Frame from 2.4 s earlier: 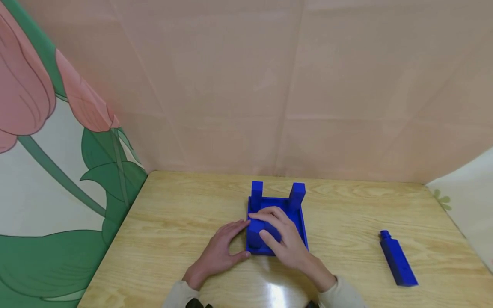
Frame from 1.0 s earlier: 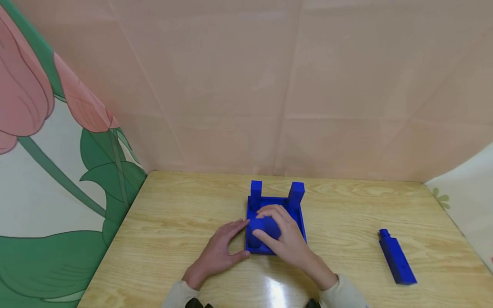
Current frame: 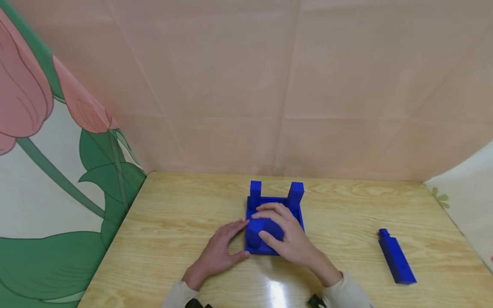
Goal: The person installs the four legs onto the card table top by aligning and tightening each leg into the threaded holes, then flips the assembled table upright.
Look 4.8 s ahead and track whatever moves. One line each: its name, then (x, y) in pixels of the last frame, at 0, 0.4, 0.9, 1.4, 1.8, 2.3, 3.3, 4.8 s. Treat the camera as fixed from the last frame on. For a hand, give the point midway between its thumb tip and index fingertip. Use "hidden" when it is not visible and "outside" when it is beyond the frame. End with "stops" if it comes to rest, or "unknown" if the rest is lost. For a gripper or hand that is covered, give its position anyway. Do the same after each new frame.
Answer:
right hand: (265, 225) (267, 228) (263, 224) (264, 228) (266, 229) (265, 229) (320, 238) (407, 255)

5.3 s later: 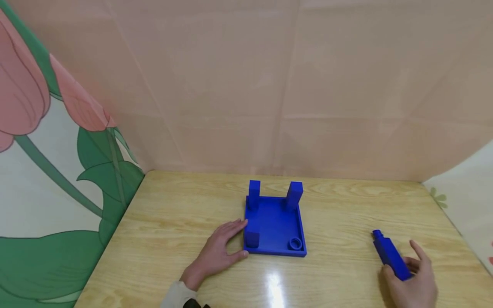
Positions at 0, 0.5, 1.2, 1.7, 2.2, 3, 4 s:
blue table leg: (392, 257) (396, 256) (387, 255) (355, 244) (324, 237) (301, 233) (300, 235)
right hand: (410, 254) (416, 253) (406, 251) (368, 237) (333, 232) (309, 226) (315, 225)

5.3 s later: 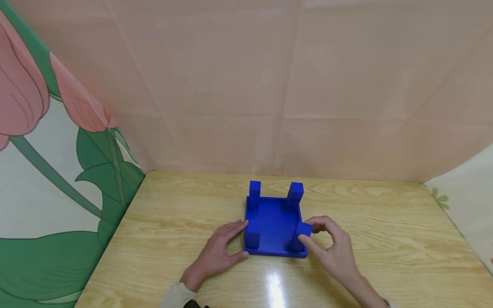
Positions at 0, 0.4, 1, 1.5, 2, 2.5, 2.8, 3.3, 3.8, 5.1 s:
right hand: (312, 231) (309, 228) (314, 230) (311, 227) (312, 229) (312, 225) (312, 227) (311, 230) (312, 231) (309, 241)

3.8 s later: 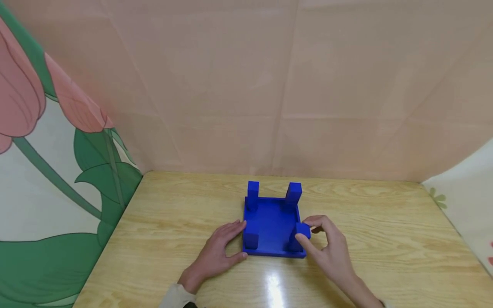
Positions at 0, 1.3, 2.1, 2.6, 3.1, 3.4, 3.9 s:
blue square table top: (273, 227) (273, 227) (273, 227) (274, 227) (276, 224) (278, 227) (286, 236)
blue table leg: (251, 235) (251, 235) (251, 235) (251, 230) (247, 224) (247, 227) (258, 203)
blue table leg: (299, 237) (299, 237) (299, 237) (299, 232) (302, 224) (308, 225) (313, 206)
right hand: (310, 231) (307, 241) (303, 239) (304, 237) (309, 238) (317, 236) (327, 238)

